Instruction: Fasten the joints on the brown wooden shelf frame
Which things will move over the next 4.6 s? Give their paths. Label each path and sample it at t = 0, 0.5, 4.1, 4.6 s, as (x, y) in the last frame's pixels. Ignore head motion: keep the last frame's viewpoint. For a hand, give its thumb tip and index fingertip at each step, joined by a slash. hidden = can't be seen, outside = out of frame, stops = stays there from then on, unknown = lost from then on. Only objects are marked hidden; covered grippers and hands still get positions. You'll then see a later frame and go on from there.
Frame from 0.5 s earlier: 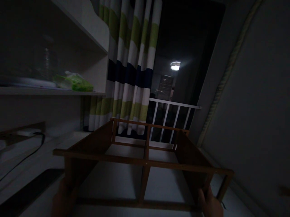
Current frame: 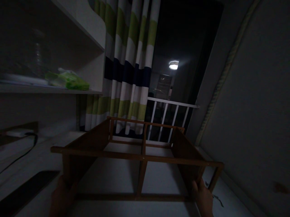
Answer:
brown wooden shelf frame: (143, 159) (143, 159) (141, 165) (141, 161)
right hand: (194, 181)/(197, 179) (194, 181)/(196, 178) (200, 188)/(201, 188) (197, 180)/(197, 185)

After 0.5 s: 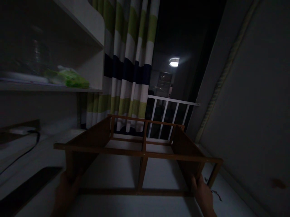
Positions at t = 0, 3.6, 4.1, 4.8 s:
brown wooden shelf frame: (144, 156) (142, 162) (142, 158) (141, 157)
right hand: (193, 176)/(195, 174) (199, 183)/(200, 183) (196, 176)/(196, 180) (197, 175)/(196, 177)

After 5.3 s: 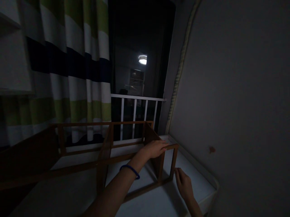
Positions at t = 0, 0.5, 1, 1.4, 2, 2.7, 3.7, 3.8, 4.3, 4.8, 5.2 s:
small dark screw: hidden (182, 174) (184, 170) (174, 151) (171, 149) (170, 149) stops
right hand: (175, 170)/(172, 172) (183, 175)/(181, 179) (185, 171)/(183, 171) (172, 155)/(170, 153) (168, 151)/(166, 150) stops

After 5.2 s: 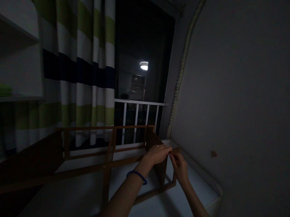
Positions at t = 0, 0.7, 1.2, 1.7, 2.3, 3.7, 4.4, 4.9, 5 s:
small metal hex key: hidden hidden hidden hidden hidden (175, 163) (173, 155) stops
right hand: (171, 156)/(170, 155) (173, 156)/(170, 155) (182, 166)/(178, 160) (177, 182)/(177, 177) (173, 188)/(172, 188) (176, 166)/(174, 163) (173, 158)/(173, 159) stops

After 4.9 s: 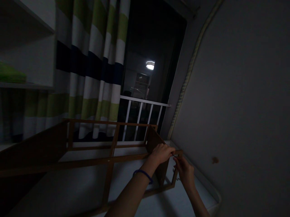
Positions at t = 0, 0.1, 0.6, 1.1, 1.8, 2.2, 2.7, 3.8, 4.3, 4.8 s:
brown wooden shelf frame: (110, 163) (110, 163) (110, 163) (110, 163) (111, 163) (106, 169) stops
right hand: (175, 160)/(175, 160) (175, 160)/(175, 160) (174, 160)/(174, 162) (174, 163)/(173, 160) (177, 161)/(172, 157) (175, 161)/(175, 156) (175, 161)/(175, 156) (176, 162)/(177, 159) (176, 166)/(175, 160) (173, 164)/(174, 160)

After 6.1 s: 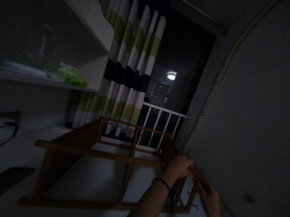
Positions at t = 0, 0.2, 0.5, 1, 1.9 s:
right hand: (195, 180)/(195, 178) (195, 180)/(195, 179) (194, 180)/(195, 178) (193, 182)/(194, 178) (197, 175)/(199, 172)

